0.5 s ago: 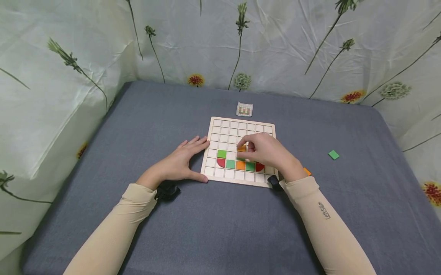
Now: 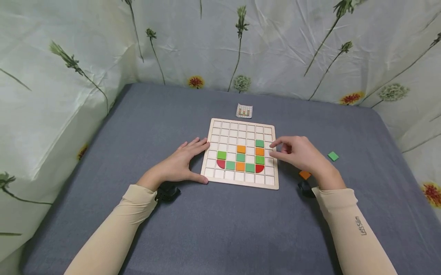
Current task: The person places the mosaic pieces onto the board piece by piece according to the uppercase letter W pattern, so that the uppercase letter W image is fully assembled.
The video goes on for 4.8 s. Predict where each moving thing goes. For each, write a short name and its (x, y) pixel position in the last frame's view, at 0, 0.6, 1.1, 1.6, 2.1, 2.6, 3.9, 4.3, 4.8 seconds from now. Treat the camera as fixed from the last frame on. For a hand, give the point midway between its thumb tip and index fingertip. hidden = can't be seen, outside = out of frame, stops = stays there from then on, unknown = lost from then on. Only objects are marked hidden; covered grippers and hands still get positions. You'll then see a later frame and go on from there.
orange square mosaic tile: (305, 175) (305, 175) (305, 175) (305, 174) (304, 171) (303, 168) (250, 144) (235, 144) (224, 145)
right hand: (270, 153) (312, 158) (311, 168) (306, 177) (306, 175) (305, 172) (251, 147) (236, 146) (225, 147)

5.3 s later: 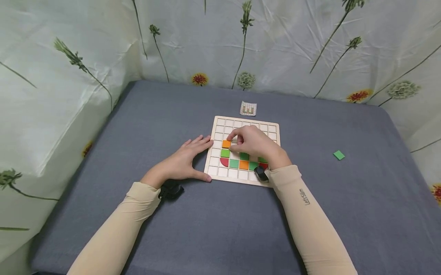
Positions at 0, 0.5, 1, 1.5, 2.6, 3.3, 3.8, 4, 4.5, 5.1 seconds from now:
green square mosaic tile: (339, 155) (339, 155) (339, 155) (339, 155) (339, 155) (340, 155) (340, 154) (341, 154) (342, 155) (322, 145)
right hand: (228, 146) (227, 147) (224, 155) (231, 151) (339, 143) (341, 155) (340, 155) (341, 155) (342, 156) (323, 147)

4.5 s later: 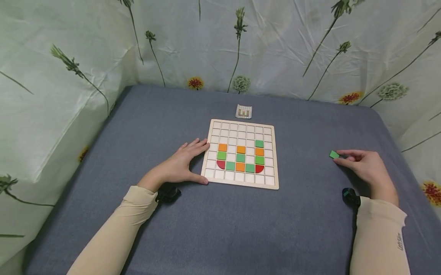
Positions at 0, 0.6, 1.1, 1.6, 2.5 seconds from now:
green square mosaic tile: (334, 155) (315, 146) (266, 139) (230, 140) (223, 139)
right hand: (335, 156) (316, 148) (267, 141) (229, 141) (222, 141)

